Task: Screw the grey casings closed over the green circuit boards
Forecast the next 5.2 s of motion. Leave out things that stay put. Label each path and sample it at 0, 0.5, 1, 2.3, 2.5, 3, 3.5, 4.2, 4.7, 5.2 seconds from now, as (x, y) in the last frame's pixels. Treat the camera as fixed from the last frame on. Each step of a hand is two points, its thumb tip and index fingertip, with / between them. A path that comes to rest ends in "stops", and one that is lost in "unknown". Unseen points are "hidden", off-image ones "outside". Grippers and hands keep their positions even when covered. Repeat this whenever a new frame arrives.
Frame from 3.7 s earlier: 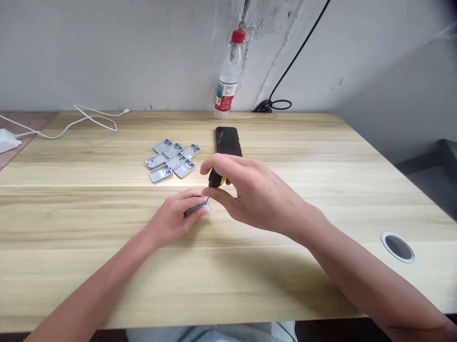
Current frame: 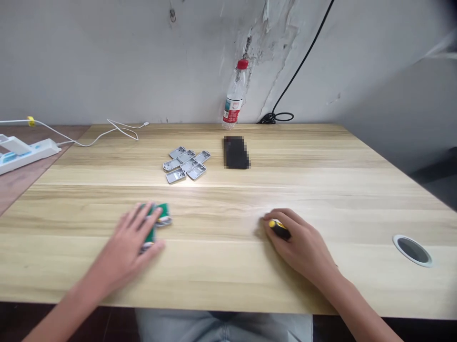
black and yellow screwdriver: (281, 230) (236, 193) (240, 196) (236, 206) (242, 203) (244, 204) (245, 202) (246, 200) (246, 199) (252, 197)
grey casing cover: (196, 171) (196, 171) (198, 168) (207, 190) (217, 196) (223, 200) (225, 199) (226, 199) (229, 197) (229, 196)
green circuit board in grey shell: (164, 214) (223, 207) (222, 207) (221, 203) (222, 203) (224, 204) (226, 203) (227, 202) (230, 200) (230, 200)
green circuit board in grey shell: (151, 210) (212, 204) stops
green circuit board in grey shell: (149, 238) (210, 225) stops
left hand: (159, 240)/(161, 209) (218, 223)/(212, 194) (201, 176)/(199, 179) (219, 198)/(219, 183) (227, 206)/(227, 191) (229, 206)/(229, 197) (225, 203)/(229, 201) (223, 202)/(229, 199) stops
right hand: (269, 224)/(265, 221) (230, 194)/(225, 190) (231, 196)/(227, 194) (231, 213)/(224, 201) (235, 209)/(227, 195) (232, 208)/(227, 200) (240, 208)/(230, 198) (239, 207)/(232, 199) (239, 204)/(230, 198) (239, 202)/(232, 198)

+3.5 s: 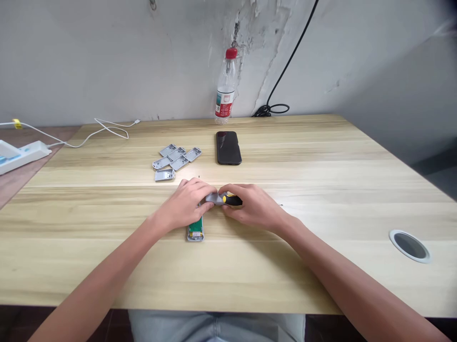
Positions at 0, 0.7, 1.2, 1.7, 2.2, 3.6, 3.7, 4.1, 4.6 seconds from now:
black and yellow screwdriver: (233, 200) (235, 199) (235, 197) (240, 195) (244, 191) (241, 184) (242, 183) (242, 183) (240, 188)
grey casing cover: (214, 198) (215, 197) (218, 196) (217, 195) (220, 193) (219, 188) (220, 186) (223, 188) (220, 190)
green circuit board in grey shell: (214, 201) (215, 201) (218, 198) (217, 198) (220, 197) (219, 191) (220, 190) (223, 191) (220, 195)
left hand: (213, 202)/(218, 200) (211, 200)/(217, 197) (212, 196)/(214, 197) (209, 198)/(214, 199) (216, 199)/(217, 199) (220, 199)/(214, 190) (219, 198)/(214, 190) (212, 199)/(216, 194) (207, 197)/(214, 190)
right hand: (228, 206)/(219, 197) (227, 205)/(220, 197) (227, 203)/(219, 196) (226, 200)/(220, 196) (225, 198)/(225, 197) (222, 195)/(221, 181) (223, 193)/(222, 180) (228, 186)/(221, 181) unknown

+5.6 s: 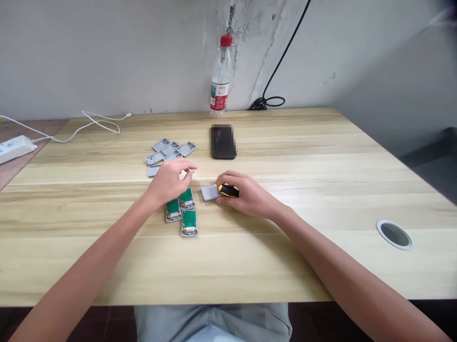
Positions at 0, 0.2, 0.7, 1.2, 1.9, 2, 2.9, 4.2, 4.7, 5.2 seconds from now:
black and yellow screwdriver: (229, 191) (229, 190) (232, 182) (231, 182) (231, 182) (231, 182) (235, 154) (237, 162) (232, 167) (224, 163)
left hand: (192, 174)/(200, 174) (193, 170)/(194, 175) (216, 185)/(219, 190) (218, 189)/(224, 195) (212, 195)/(221, 195) (213, 194)/(221, 193) (211, 199)/(215, 199) stops
right hand: (217, 199)/(217, 195) (218, 198)/(217, 193) (219, 199)/(218, 174) (219, 201)/(218, 175) (220, 200)/(217, 179) (221, 199)/(217, 180) (232, 127)/(237, 156) (222, 168)/(224, 174) (227, 174)/(218, 173) (222, 171)/(217, 169)

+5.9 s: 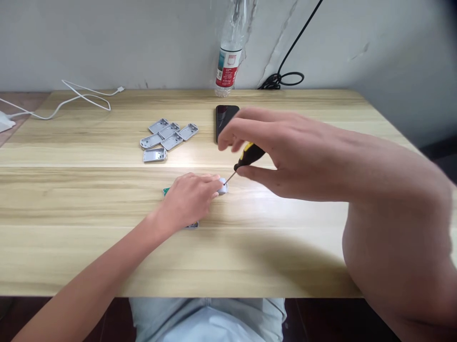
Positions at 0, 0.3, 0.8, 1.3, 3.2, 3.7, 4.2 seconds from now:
right hand: (235, 168)/(225, 159) (240, 163)/(230, 160) (240, 163)/(235, 154) (235, 163)/(236, 158) (249, 165)/(240, 155) (244, 165)/(232, 153) (229, 155)/(240, 163)

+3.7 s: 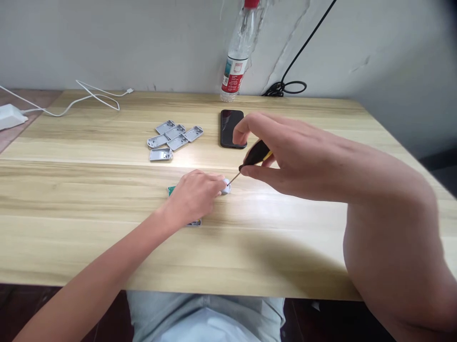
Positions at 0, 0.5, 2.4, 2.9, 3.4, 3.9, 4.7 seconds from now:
black and yellow screwdriver: (255, 155) (252, 153) hidden (323, 287) (260, 218) (224, 178) (228, 177)
green circuit board in grey shell: hidden hidden (191, 187) (191, 187) (191, 187) (191, 187) (207, 177)
green circuit board in grey shell: (172, 192) (172, 192) (172, 192) (172, 192) (172, 192) (182, 196) (200, 191)
green circuit board in grey shell: (193, 222) (193, 222) (193, 222) (193, 222) (192, 213) (199, 216) (199, 216)
green circuit board in grey shell: hidden hidden hidden hidden (1, 190) (165, 191) (183, 194)
right hand: (249, 165)/(238, 153) (235, 155)/(245, 163) unknown

